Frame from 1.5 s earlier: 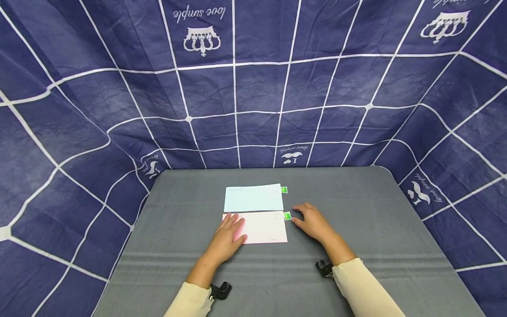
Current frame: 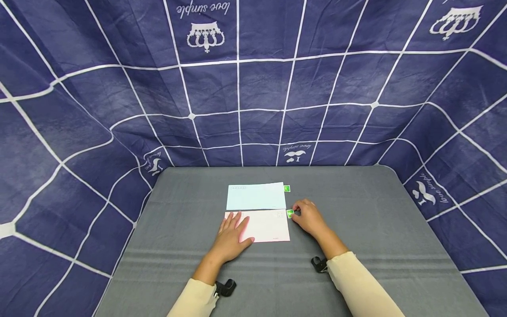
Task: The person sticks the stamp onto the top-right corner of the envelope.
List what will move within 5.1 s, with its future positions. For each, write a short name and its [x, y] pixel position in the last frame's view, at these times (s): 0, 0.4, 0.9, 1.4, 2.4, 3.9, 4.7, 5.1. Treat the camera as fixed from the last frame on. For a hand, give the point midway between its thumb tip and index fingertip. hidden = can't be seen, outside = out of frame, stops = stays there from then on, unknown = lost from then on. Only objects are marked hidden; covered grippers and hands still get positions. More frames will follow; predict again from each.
green postage stamp: [290, 214] [291, 214] [291, 212] [290, 212] [280, 214] [275, 214] stops
right hand: [292, 217] [294, 214] [294, 213] [292, 212] [282, 214] [277, 213] stops

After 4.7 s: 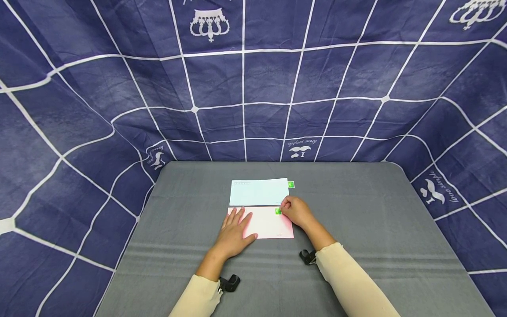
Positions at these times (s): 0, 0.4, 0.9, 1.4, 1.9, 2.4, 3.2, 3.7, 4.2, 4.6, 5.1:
left hand: [251, 227] [251, 227] [251, 227] [250, 226] [249, 217] [249, 209] [249, 196] stops
right hand: [280, 211] [280, 210] [282, 207] [283, 208] [282, 209] [286, 205] [294, 193] [294, 188] stops

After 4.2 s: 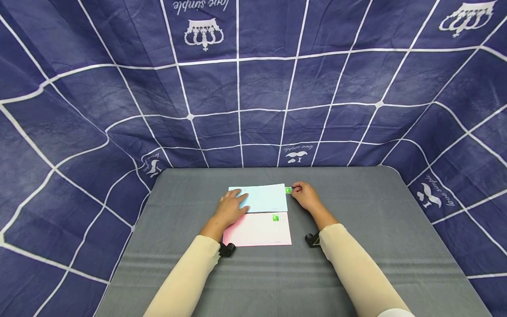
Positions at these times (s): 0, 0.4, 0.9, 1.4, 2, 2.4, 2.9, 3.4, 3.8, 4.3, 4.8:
green postage stamp: [288, 190] [288, 189] [288, 189] [289, 189] [290, 188] [290, 185] [284, 184] [280, 184] [278, 185] [278, 187] [275, 188]
right hand: [291, 190] [289, 190] [290, 191] [291, 192] [293, 190] [293, 188] [287, 186] [283, 185] [281, 188] [279, 189] [277, 189]

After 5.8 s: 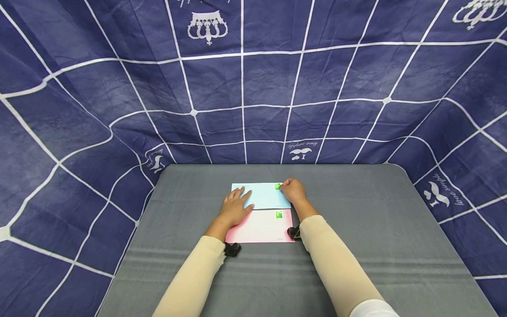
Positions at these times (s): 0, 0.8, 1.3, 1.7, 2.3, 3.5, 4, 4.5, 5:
right hand: [281, 188] [281, 186] [278, 187] [278, 187] [280, 186] [278, 187] [278, 187] [286, 184] [290, 183]

